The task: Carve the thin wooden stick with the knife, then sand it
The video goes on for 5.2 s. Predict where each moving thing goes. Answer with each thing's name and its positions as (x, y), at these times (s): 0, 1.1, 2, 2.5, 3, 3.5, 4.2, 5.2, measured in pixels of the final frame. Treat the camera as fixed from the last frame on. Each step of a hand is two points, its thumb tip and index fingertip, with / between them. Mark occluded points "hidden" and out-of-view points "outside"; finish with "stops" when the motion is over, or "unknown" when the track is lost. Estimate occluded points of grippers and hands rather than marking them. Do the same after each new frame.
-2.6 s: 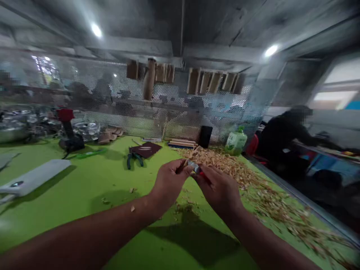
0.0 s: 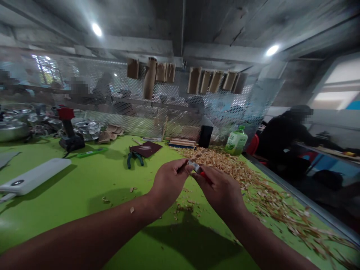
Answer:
red and black utility knife: (201, 172) (210, 167) (202, 170) stops
left hand: (192, 165)/(194, 171) (194, 166)/(196, 164) (195, 167)/(197, 167) (197, 168)/(198, 168) (196, 167)/(197, 172) (196, 167)/(200, 167) unknown
right hand: (195, 174)/(197, 175) (202, 166)/(202, 169) (198, 173)/(196, 172) stops

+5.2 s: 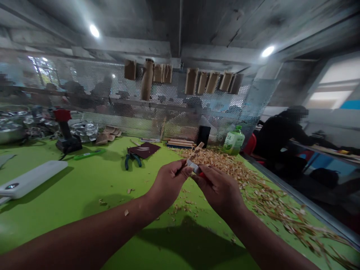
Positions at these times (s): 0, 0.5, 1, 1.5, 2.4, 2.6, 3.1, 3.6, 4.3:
red and black utility knife: (200, 173) (200, 173) (200, 173) (200, 173) (211, 165) (206, 168) (200, 171) stops
left hand: (193, 167)/(195, 173) (192, 167)/(193, 173) (193, 167)/(194, 175) (193, 167)/(194, 172) (189, 163)/(194, 159) (190, 164)/(195, 159) (196, 168)/(196, 167) (193, 169)/(189, 177) (193, 169)/(192, 174)
right hand: (195, 176)/(194, 171) (195, 176)/(195, 171) (194, 176)/(194, 172) (195, 176)/(194, 173) (205, 165)/(201, 166) (201, 170)/(197, 170) (195, 175)/(196, 178) stops

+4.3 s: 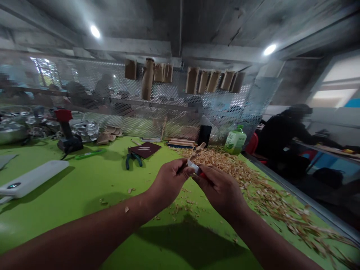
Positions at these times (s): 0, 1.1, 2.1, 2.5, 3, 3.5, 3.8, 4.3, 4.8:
thin carved wooden stick: (191, 157) (188, 156) (182, 155) (182, 154) (185, 155) (189, 153) (193, 155) (194, 158) (195, 160)
red and black utility knife: (200, 173) (210, 167) (217, 172) (209, 166) (208, 167) (206, 167) (205, 169) (204, 169) (203, 172)
left hand: (194, 168)/(193, 174) (190, 166)/(192, 169) (187, 168)/(188, 168) (187, 165)/(187, 159) (189, 168)/(188, 157) (190, 165)/(191, 162) (192, 164)/(193, 167) (194, 166)/(193, 171) (195, 168)/(190, 175)
right hand: (195, 176)/(196, 177) (200, 167)/(203, 170) (209, 157)/(208, 166) (198, 164)/(199, 166) (197, 165)/(199, 167) (201, 165)/(203, 174) (199, 169)/(202, 178) (199, 169)/(203, 177) (197, 169)/(204, 181)

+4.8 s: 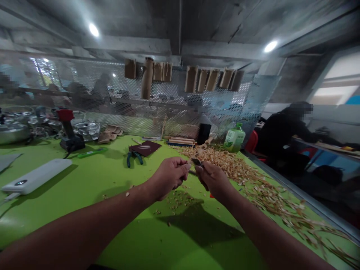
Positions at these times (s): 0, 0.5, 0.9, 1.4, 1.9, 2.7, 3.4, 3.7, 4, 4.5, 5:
thin carved wooden stick: (194, 157) (197, 158) (193, 148) (200, 151) (200, 152) (200, 154) (191, 148) (189, 148) (190, 149) (190, 150) (191, 154)
left hand: (193, 165)/(189, 171) (195, 167)/(190, 172) (188, 160)/(187, 164) (192, 162)/(192, 168) (191, 162)/(190, 168) (194, 167)/(188, 168) (188, 162)/(189, 166) (188, 162)/(188, 160) (190, 163)/(189, 161) (186, 161)/(188, 160) (191, 164)/(192, 166)
right hand: (195, 166)/(202, 177) (198, 167)/(204, 182) (198, 166)/(197, 166) (195, 168)/(198, 171) (195, 168)/(199, 173) (192, 170)/(197, 175) (198, 164)/(202, 167) (200, 163)/(203, 168) (197, 165)/(200, 169) (197, 167)/(198, 173) (196, 166)/(201, 175)

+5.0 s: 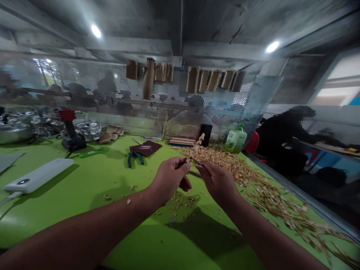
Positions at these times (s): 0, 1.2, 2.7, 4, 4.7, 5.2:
red and black utility knife: (202, 167) (200, 167) (210, 169) (211, 169) (209, 165) (204, 165)
left hand: (192, 165)/(193, 167) (191, 167)/(190, 173) (189, 165)/(186, 165) (193, 164)/(195, 170) (194, 165)/(195, 166) (197, 170)/(197, 170)
right hand: (198, 167)/(202, 176) (196, 167)/(201, 177) (197, 167)/(198, 166) (200, 164)/(202, 170) (204, 162)/(206, 173) (201, 164)/(206, 174)

